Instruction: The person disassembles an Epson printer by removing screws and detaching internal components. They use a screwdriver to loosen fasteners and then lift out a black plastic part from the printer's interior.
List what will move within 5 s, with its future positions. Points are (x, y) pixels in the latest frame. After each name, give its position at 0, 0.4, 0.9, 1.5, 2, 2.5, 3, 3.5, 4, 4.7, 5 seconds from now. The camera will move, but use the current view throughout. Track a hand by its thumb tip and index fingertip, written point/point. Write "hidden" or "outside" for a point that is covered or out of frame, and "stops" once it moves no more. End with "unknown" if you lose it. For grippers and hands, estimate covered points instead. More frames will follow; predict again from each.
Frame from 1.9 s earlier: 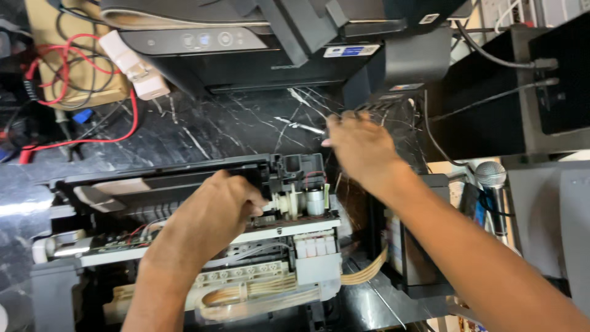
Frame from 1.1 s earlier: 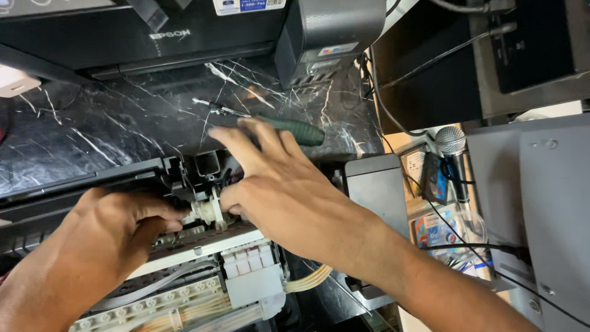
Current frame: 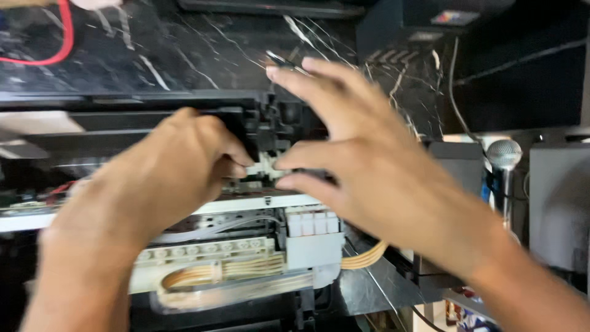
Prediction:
white plastic roller shaft with gears: (260, 167) (242, 159) (220, 172) (229, 168) (226, 168) (220, 168) stops
left hand: (224, 171)/(248, 173) (225, 160)/(244, 165) (181, 148)/(209, 167) (214, 181)/(216, 165) (222, 181)/(213, 155) (216, 173)/(208, 149) (219, 184)/(210, 155) (217, 180)/(214, 147) (217, 188)/(222, 161) (210, 182)/(220, 158) (194, 182)/(214, 173)
right hand: (281, 189)/(279, 182) (256, 156)/(277, 178) (246, 165)/(240, 155) (241, 171)/(266, 174) (253, 155)/(264, 174) (253, 141)/(246, 173) (257, 145)/(241, 178) (266, 138)/(264, 169) (242, 146)/(240, 176) (245, 145)/(241, 178) (248, 150)/(251, 187)

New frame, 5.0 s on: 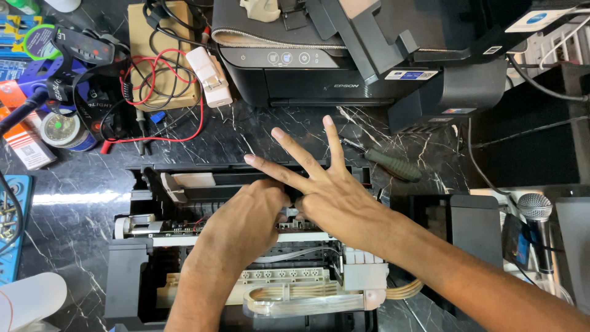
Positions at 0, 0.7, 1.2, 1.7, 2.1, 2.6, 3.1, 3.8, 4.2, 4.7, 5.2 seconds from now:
white plastic roller shaft with gears: (290, 212) (293, 212) (293, 212) (317, 212) (313, 211) (315, 211) (319, 208) (319, 212) stops
left hand: (268, 220)/(282, 214) (286, 218)/(286, 203) (289, 217)/(279, 195) (285, 219)/(279, 211) (287, 218)/(286, 212) (290, 217)/(288, 209) (273, 210)/(301, 208) (287, 210)/(303, 211) (283, 213)/(296, 205) (284, 213)/(297, 211) (291, 214)/(295, 214)
right hand: (313, 197)/(315, 223) (328, 193)/(322, 217) (314, 198)/(316, 223) (352, 175)/(343, 165) (368, 207)/(361, 212) (359, 191)/(351, 190) (349, 205)/(346, 198) (335, 287)/(344, 215) (338, 280)/(338, 217) (335, 276)/(341, 206) (353, 247)/(385, 193)

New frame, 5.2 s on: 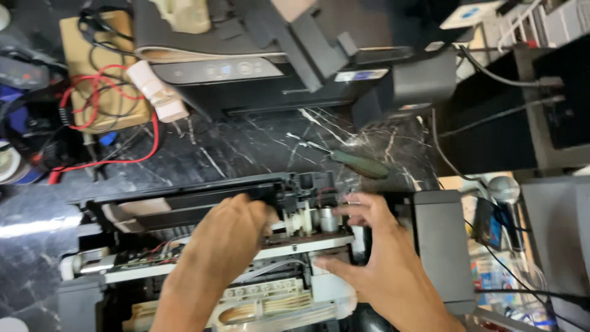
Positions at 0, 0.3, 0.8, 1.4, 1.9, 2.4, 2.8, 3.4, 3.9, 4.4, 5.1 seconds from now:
white plastic roller shaft with gears: (291, 222) (287, 225) (288, 223) (289, 222) (281, 226) (281, 226) (279, 226) (276, 226) (276, 225) (276, 227) (281, 227)
left hand: (260, 227)/(265, 227) (252, 233)/(265, 224) (252, 228)/(266, 226) (272, 229)/(276, 215) (269, 231)/(271, 219) (269, 233)/(268, 221) (266, 233)/(267, 221) (266, 233)/(271, 222) (266, 232)/(267, 222) (270, 231)/(272, 222) (267, 225)/(263, 217)
right hand: (318, 260)/(348, 199) (313, 270)/(337, 207) (287, 275)/(311, 231) (325, 240)/(321, 242) (315, 219)/(331, 240) (305, 233)/(329, 230) (295, 237)/(320, 234) (299, 233)/(319, 235) (300, 230)/(322, 234) (300, 225)/(321, 236) (291, 234)/(309, 236)

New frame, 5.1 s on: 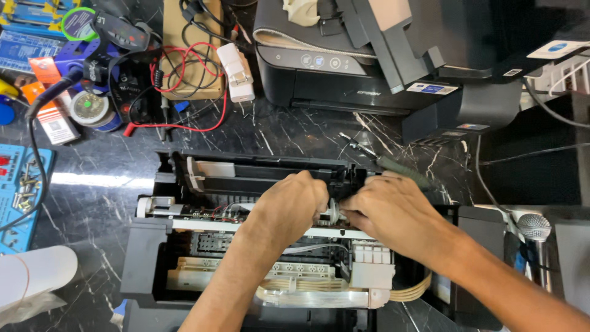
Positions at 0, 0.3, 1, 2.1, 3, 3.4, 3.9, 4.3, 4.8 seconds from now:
white plastic roller shaft with gears: (330, 212) (331, 211) (330, 212) (323, 208) (323, 208) (323, 208) (315, 207) stops
left hand: (314, 210)/(311, 202) (320, 212)/(311, 200) (322, 211)/(316, 203) (313, 211)/(308, 204) (310, 209)/(304, 201) (305, 202)/(305, 199) (301, 208)/(293, 198) (305, 213)/(300, 198) (293, 208)/(296, 195)

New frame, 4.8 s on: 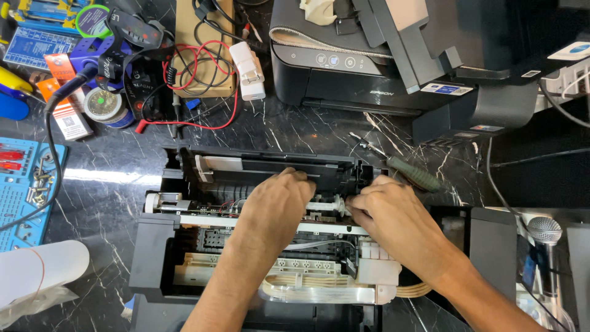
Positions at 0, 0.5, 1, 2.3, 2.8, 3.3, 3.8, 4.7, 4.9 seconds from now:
white plastic roller shaft with gears: (325, 207) (327, 208) (331, 207) (337, 207) (336, 207) (342, 209) (341, 208) stops
left hand: (302, 208)/(305, 195) (291, 204)/(305, 199) (307, 207)/(312, 200) (311, 212)/(320, 197) (309, 213)/(320, 190) (314, 197)/(326, 200) (316, 197)/(325, 204) (314, 196)/(321, 193) (316, 196)/(317, 191)
right hand: (352, 216)/(363, 225) (350, 214)/(361, 225) (348, 209)/(360, 224) (352, 213)/(360, 224) (367, 214)/(366, 228) (349, 216)/(354, 225) (351, 220)/(362, 229) stops

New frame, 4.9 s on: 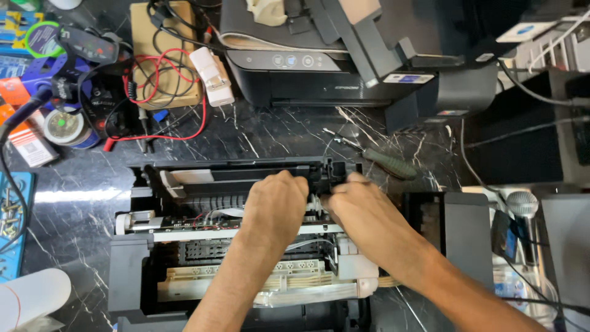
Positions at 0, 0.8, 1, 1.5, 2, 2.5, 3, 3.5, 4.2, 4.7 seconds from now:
white plastic roller shaft with gears: (314, 206) (302, 209) (301, 208) (300, 206) (300, 207) (299, 209) (301, 207) (302, 208) (307, 209) (310, 210)
left hand: (292, 197)/(294, 191) (292, 218)/(286, 201) (288, 218)/(279, 199) (277, 215)/(262, 206) (279, 206)/(280, 194) (264, 216)/(272, 211) (274, 210)/(268, 208) (281, 215)/(287, 205) (286, 216)/(282, 206) (269, 215)/(294, 200)
right hand: (329, 219)/(341, 228) (322, 213)/(337, 223) (333, 210)/(342, 221) (336, 213)/(345, 227) (330, 213)/(331, 227) (328, 217)/(325, 212) (332, 221)/(326, 209) (328, 221)/(325, 204) (319, 197)/(330, 143) (318, 198)/(323, 155)

